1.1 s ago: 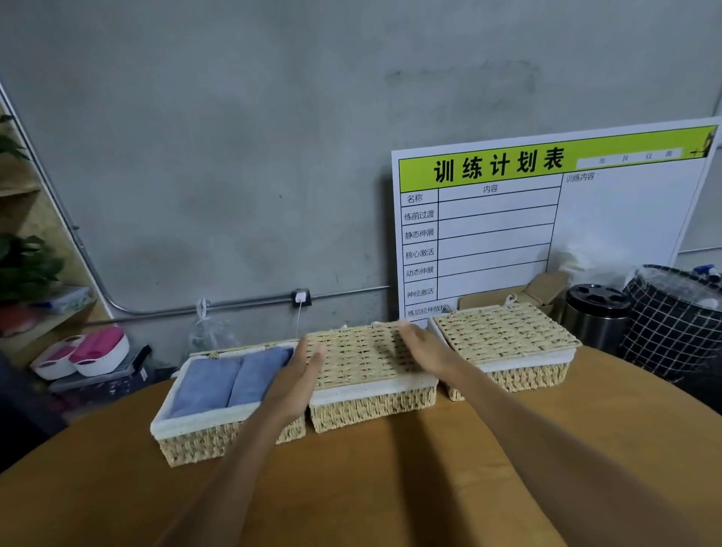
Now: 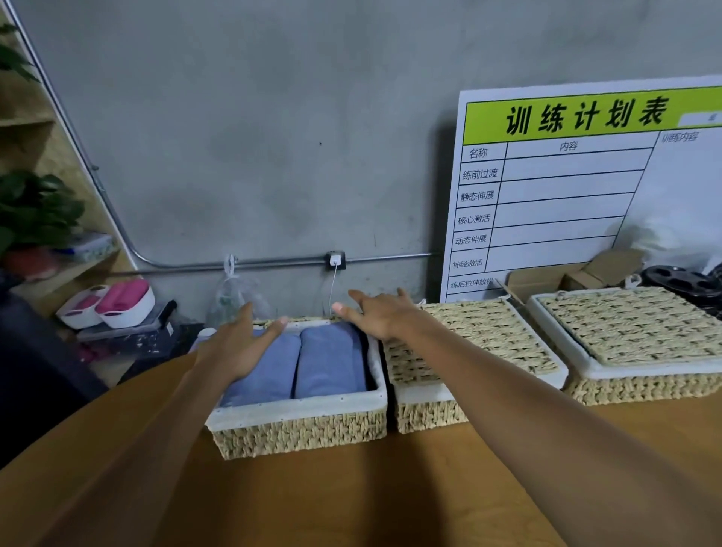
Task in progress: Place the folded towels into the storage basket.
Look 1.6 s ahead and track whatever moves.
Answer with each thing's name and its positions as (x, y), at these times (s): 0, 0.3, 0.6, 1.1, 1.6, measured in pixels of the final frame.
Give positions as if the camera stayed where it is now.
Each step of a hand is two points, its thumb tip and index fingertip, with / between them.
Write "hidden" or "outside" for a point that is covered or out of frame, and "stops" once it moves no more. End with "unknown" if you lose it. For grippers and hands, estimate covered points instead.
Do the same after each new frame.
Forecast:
woven wicker basket lid: (302, 320) (298, 315) (289, 272) (297, 364) (308, 361)
left hand: (286, 316)/(250, 299) (275, 308)/(247, 293) (234, 282)/(202, 263) (252, 374)/(210, 327) (281, 374)/(234, 332)
right hand: (336, 302)/(352, 288) (335, 292)/(351, 278) (352, 259)/(367, 245) (353, 328)/(359, 305) (367, 345)/(373, 330)

